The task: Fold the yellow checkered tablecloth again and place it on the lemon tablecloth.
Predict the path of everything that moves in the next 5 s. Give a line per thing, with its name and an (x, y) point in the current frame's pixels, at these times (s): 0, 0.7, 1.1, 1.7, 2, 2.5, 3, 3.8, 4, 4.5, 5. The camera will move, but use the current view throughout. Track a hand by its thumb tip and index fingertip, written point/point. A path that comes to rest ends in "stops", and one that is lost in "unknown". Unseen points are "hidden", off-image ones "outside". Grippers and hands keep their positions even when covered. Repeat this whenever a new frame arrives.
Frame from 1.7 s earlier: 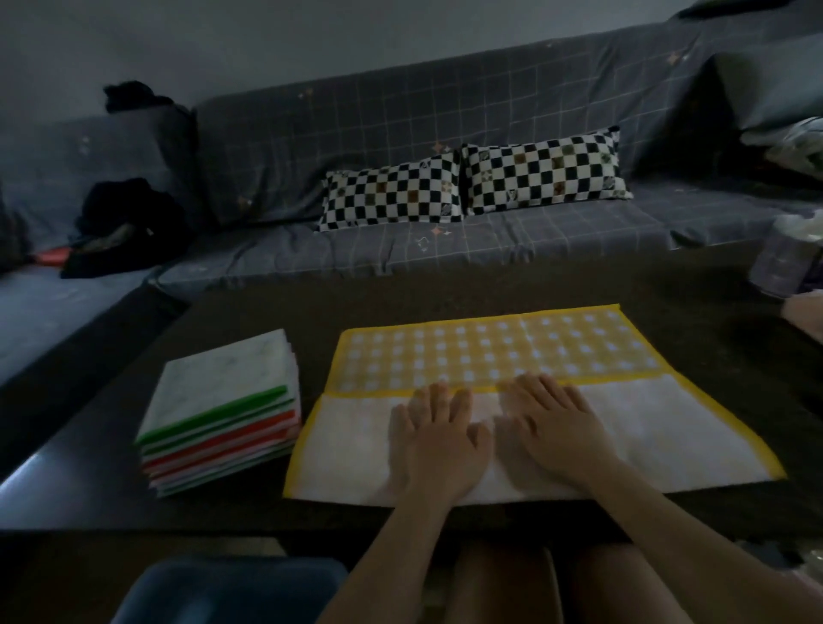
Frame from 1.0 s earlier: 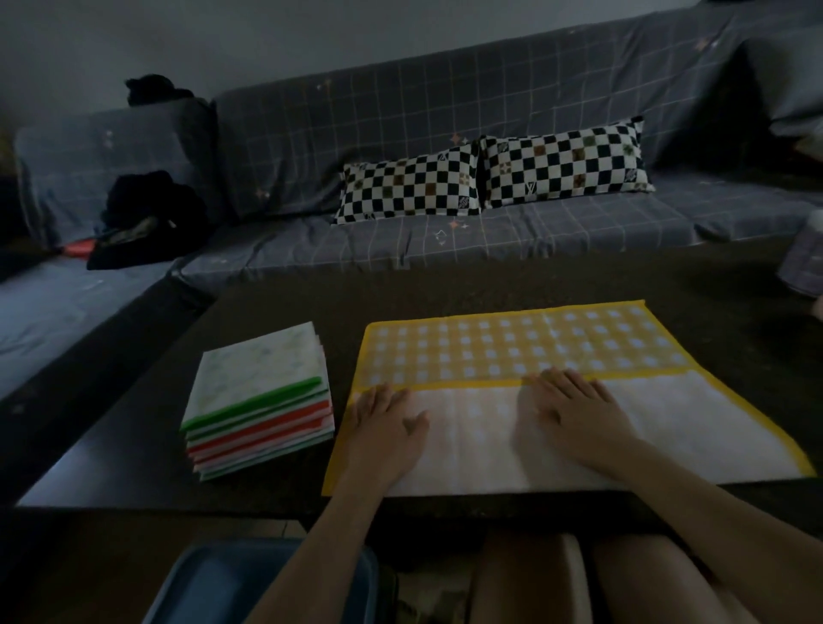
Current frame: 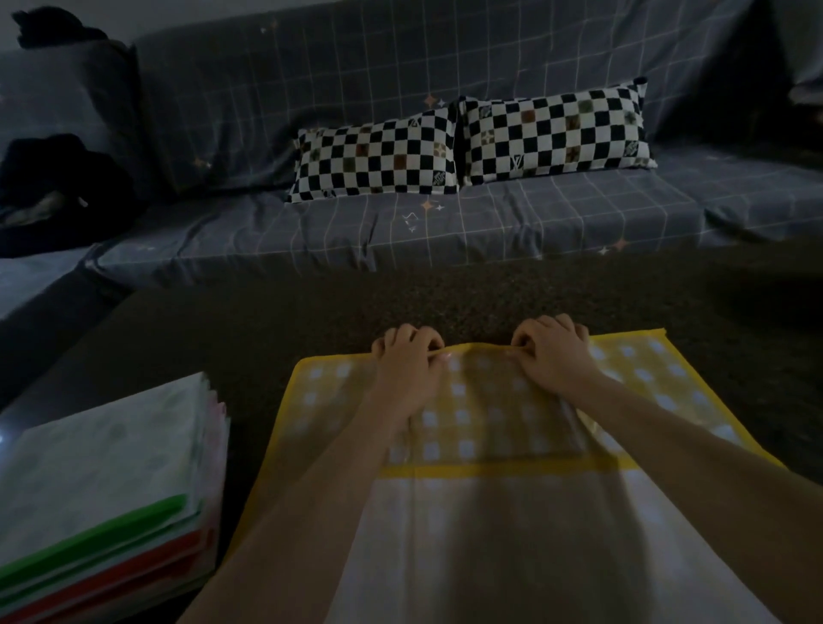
yellow checkered tablecloth: (495, 470) (554, 608) outside outside outside outside outside outside outside outside outside
left hand: (444, 348)/(440, 345) (464, 396)/(456, 386) (471, 623)/(462, 603) (497, 559)/(491, 543) (517, 519)/(503, 460) (527, 533)/(507, 459) (518, 523)/(509, 455) (469, 528)/(464, 460) (349, 537)/(348, 471) (355, 568)/(349, 497) (329, 555)/(306, 506)
right hand: (506, 343)/(512, 340) (574, 401)/(579, 383) (625, 622)/(628, 616) outside outside (609, 604)/(587, 574) (643, 502)/(639, 438) (526, 537)/(526, 468) (520, 542)/(524, 469) (469, 571)/(455, 503) outside/(437, 526)

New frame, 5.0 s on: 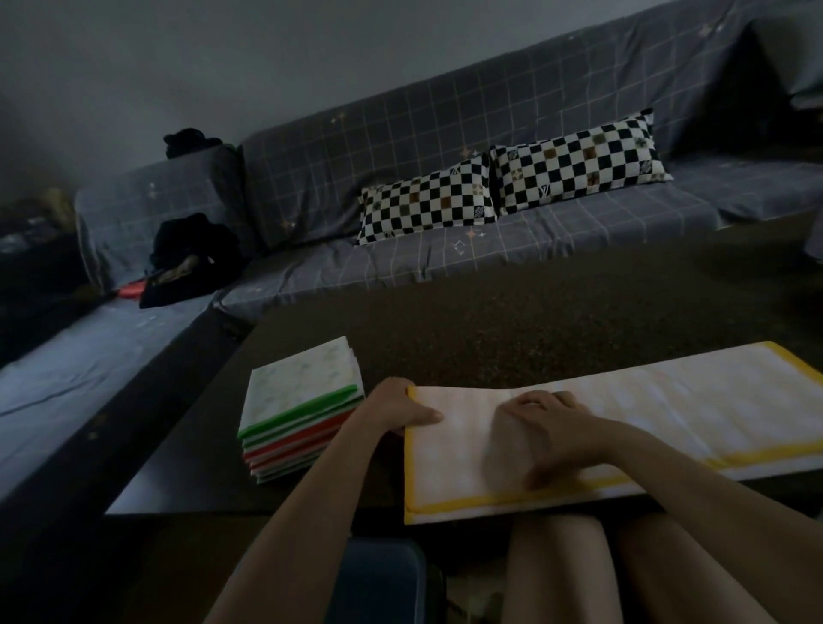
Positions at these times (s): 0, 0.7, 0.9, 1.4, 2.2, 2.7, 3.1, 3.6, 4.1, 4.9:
yellow checkered tablecloth: (611, 425) (640, 424) (642, 437) (684, 428) (680, 426) (658, 403) (654, 402) (656, 399) (652, 401) (668, 429)
left hand: (440, 414)/(420, 400) (462, 337)/(446, 343) (502, 324)/(489, 335) (618, 362)/(598, 375) (604, 395)/(595, 379) (609, 405)/(589, 386) (624, 412)/(605, 372) (619, 374)/(608, 382) (590, 353)/(568, 353) (574, 342)/(601, 373)
right hand: (518, 481)/(503, 401) (512, 441)/(509, 410) (570, 402)/(567, 381) (666, 390)/(658, 410) (655, 446)/(638, 419) (696, 383)/(662, 370) (670, 398)/(667, 366) (711, 398)/(707, 381) (709, 376)/(717, 380) (726, 343)/(703, 373)

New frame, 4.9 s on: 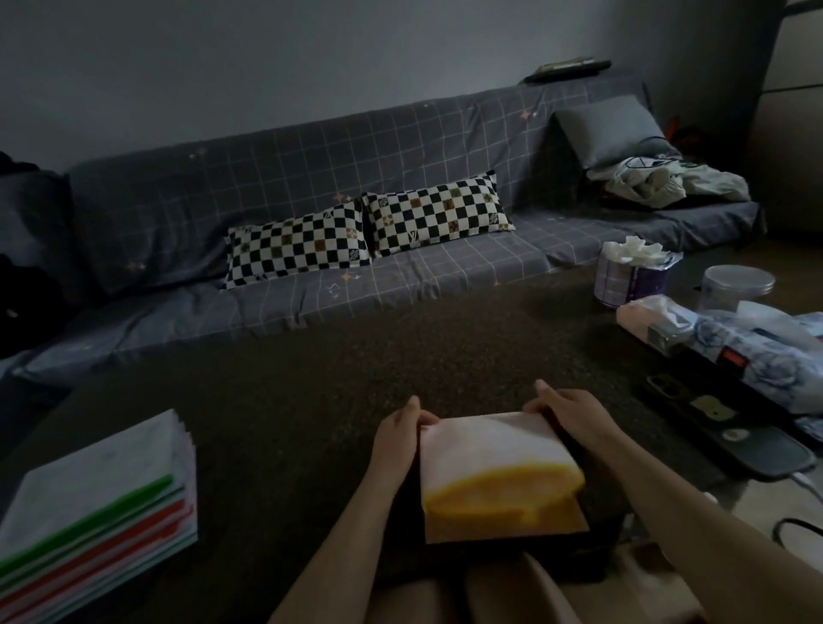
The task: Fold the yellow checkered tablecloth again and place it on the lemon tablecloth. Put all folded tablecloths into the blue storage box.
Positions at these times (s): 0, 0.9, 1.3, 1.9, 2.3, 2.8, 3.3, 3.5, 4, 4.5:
yellow checkered tablecloth: (499, 470) (494, 474) (493, 471) (371, 456) (192, 465) (75, 454) (107, 475) (110, 474) (99, 508) (46, 622)
stack of folded tablecloths with green and red trim: (99, 515) (99, 515) (99, 515) (99, 515) (99, 515) (99, 515) (99, 515) (99, 515) (94, 595) outside
left hand: (415, 395)/(441, 422) (458, 444)/(425, 411) (450, 445)/(414, 416) (315, 442)/(280, 415) (144, 478)/(88, 446) (8, 471)/outside (36, 499)/(9, 485) (45, 498)/(28, 509) (28, 540)/(33, 581) outside
right hand: (536, 383)/(523, 411) (514, 438)/(530, 402) (525, 441)/(539, 411) (418, 432)/(433, 386) (236, 427)/(263, 381) (122, 425)/(148, 390) (152, 450)/(167, 416) (145, 456)/(165, 422) (122, 497)/(160, 455) (79, 613)/(122, 539)

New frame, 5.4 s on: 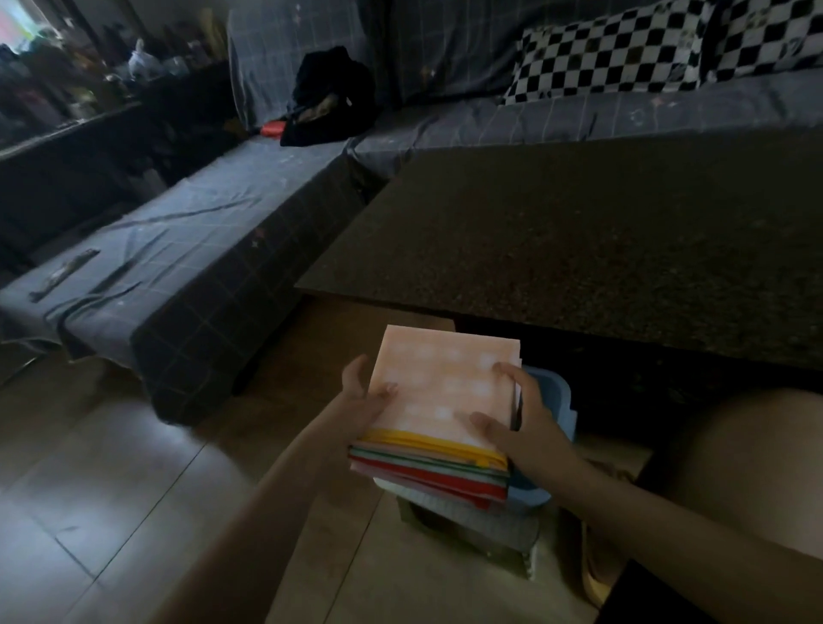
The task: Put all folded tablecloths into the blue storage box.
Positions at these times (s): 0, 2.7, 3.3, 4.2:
yellow checkered tablecloth: (444, 392) (470, 420) stops
stack of folded tablecloths with green and red trim: (428, 472) (456, 460) stops
left hand: (396, 382)/(367, 356) (443, 434)/(440, 401) (461, 450)/(455, 391) (451, 406)/(455, 380)
right hand: (467, 408)/(496, 360) (488, 427)/(499, 427) (457, 448)/(499, 400) (474, 424)/(493, 393)

